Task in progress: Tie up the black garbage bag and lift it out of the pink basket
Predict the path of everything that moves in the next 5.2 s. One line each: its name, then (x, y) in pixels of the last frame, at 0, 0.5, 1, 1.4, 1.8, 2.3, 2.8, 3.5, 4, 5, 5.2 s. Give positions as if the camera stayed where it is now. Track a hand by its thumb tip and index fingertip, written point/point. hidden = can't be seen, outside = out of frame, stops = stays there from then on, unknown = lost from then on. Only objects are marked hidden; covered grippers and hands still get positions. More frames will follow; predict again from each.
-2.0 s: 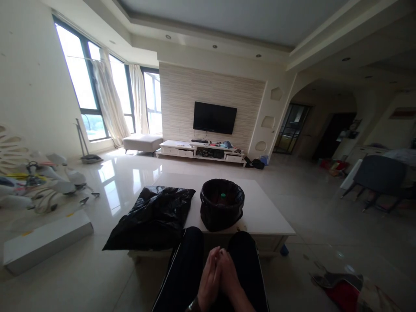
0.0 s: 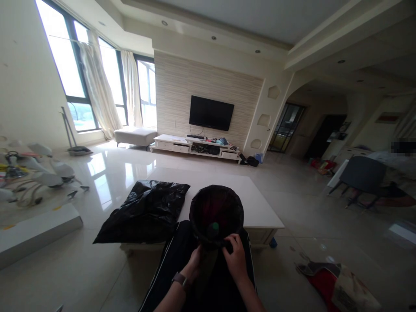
pink plastic basket: (216, 218) (216, 216) (214, 221) (215, 222) (216, 224) (216, 231) stops
black garbage bag with red drawstring: (216, 216) (216, 214) (214, 220) (214, 222) (215, 224) (216, 225) (216, 225) (215, 227) (215, 226) (218, 227) (219, 227)
left hand: (204, 242)/(207, 244) (203, 236)/(205, 238) (203, 244)/(202, 242) (206, 253)/(203, 251) (211, 256)/(207, 256) (211, 255)/(209, 256) (212, 257)/(209, 258) (203, 248)/(204, 252) stops
right hand: (225, 246)/(223, 242) (226, 241)/(226, 234) unknown

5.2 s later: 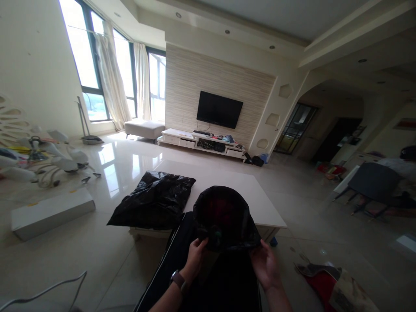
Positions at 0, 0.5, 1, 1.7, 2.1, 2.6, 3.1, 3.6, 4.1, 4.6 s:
black garbage bag with red drawstring: (224, 219) (224, 225) (225, 227) (225, 227) (226, 227) (225, 226) (224, 222) (225, 224) (225, 224) (225, 233)
left hand: (208, 237)/(208, 239) (211, 240)/(210, 241) (212, 242)/(209, 248) (211, 241)/(209, 250) (210, 242)/(209, 250) (205, 240)/(204, 251) (197, 232)/(197, 236) (204, 235)/(196, 227) (196, 226)/(195, 222) (198, 234)/(193, 236)
right hand: (259, 240)/(258, 236) (252, 249)/(251, 244) (254, 257)/(256, 252) (256, 258)/(256, 254) (256, 259)/(257, 254) (254, 256)/(255, 254) (250, 248)/(252, 246) (251, 234)/(252, 235) (256, 233)/(252, 232) (259, 252)/(258, 253)

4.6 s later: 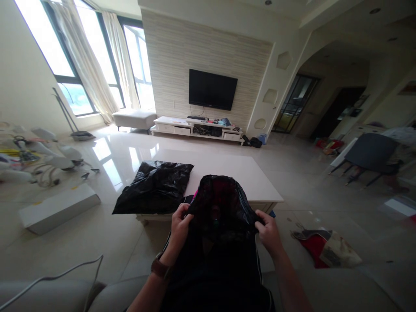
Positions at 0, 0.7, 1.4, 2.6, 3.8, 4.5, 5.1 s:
black garbage bag with red drawstring: (221, 210) (221, 217) (224, 221) (209, 230) (221, 234) stops
left hand: (195, 213)/(191, 215) (196, 211)/(197, 209) (195, 216)/(188, 225) (179, 216)/(178, 209) (171, 212)/(172, 210) (167, 207)/(170, 204) (173, 205)/(169, 207)
right hand: (254, 223)/(253, 224) (251, 226)/(251, 231) (258, 217)/(258, 221) (237, 235)/(239, 235) (274, 218)/(272, 222) (270, 214)/(268, 213) (275, 211)/(273, 211)

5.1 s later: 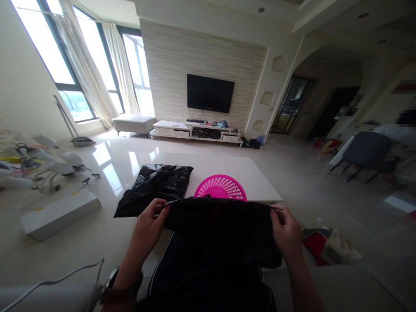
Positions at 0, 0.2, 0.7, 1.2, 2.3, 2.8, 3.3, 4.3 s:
black garbage bag with red drawstring: (222, 230) (222, 230) (221, 216) (222, 213) (228, 215) (224, 216) (225, 201) (223, 198)
left hand: (173, 204)/(169, 207) (175, 206)/(171, 205) (188, 211)/(176, 199) (183, 215)/(172, 201) (195, 225)/(193, 214) (206, 237)/(204, 224) (196, 218)/(192, 208) (188, 211)/(181, 208)
right hand: (270, 208)/(269, 208) (272, 208)/(271, 205) (255, 219)/(267, 198) (262, 217)/(265, 202) (273, 210)/(278, 208) (257, 215)/(255, 219) (269, 212)/(279, 195) (254, 220)/(252, 206)

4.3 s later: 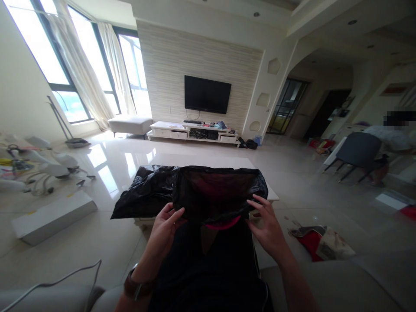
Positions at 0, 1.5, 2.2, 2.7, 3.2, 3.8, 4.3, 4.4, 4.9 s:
black garbage bag with red drawstring: (220, 196) (217, 200) (217, 202) (217, 202) (217, 201) (219, 203) (221, 217) (221, 219) (213, 235)
left hand: (186, 208)/(179, 206) (203, 223)/(205, 217) (203, 226)/(207, 220) (201, 225)/(205, 223) (202, 228)/(202, 230) (197, 225)/(196, 231) (204, 242)/(199, 258) (204, 244)/(198, 261) (207, 230)/(212, 233)
right hand: (249, 216)/(248, 203) (251, 216)/(264, 234) (250, 221)/(262, 237) (250, 222)/(263, 239) (250, 221)/(265, 238) (257, 214)/(252, 215) (244, 198)/(242, 192) (243, 201)/(240, 194) (231, 224)/(226, 219)

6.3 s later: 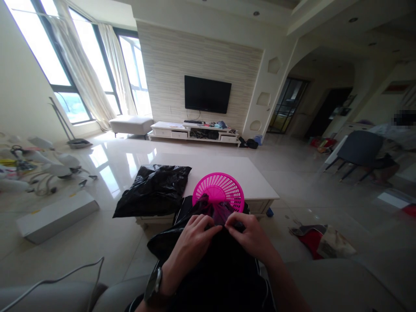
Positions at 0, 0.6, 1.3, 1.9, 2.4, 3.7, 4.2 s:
black garbage bag with red drawstring: (213, 238) (213, 238) (214, 239) (214, 240) (218, 236) (224, 203) (227, 204)
left hand: (209, 232)/(223, 229) (211, 231)/(217, 238) (211, 234)/(220, 239) (217, 237)/(223, 243) (213, 230)/(217, 233) (197, 205)/(198, 209) (193, 208)/(199, 211)
right hand: (228, 227)/(227, 229) (228, 231)/(221, 238) (223, 231)/(222, 235) (224, 238)/(222, 241) (236, 219)/(235, 222) (268, 125)/(275, 116) (274, 128)/(278, 122)

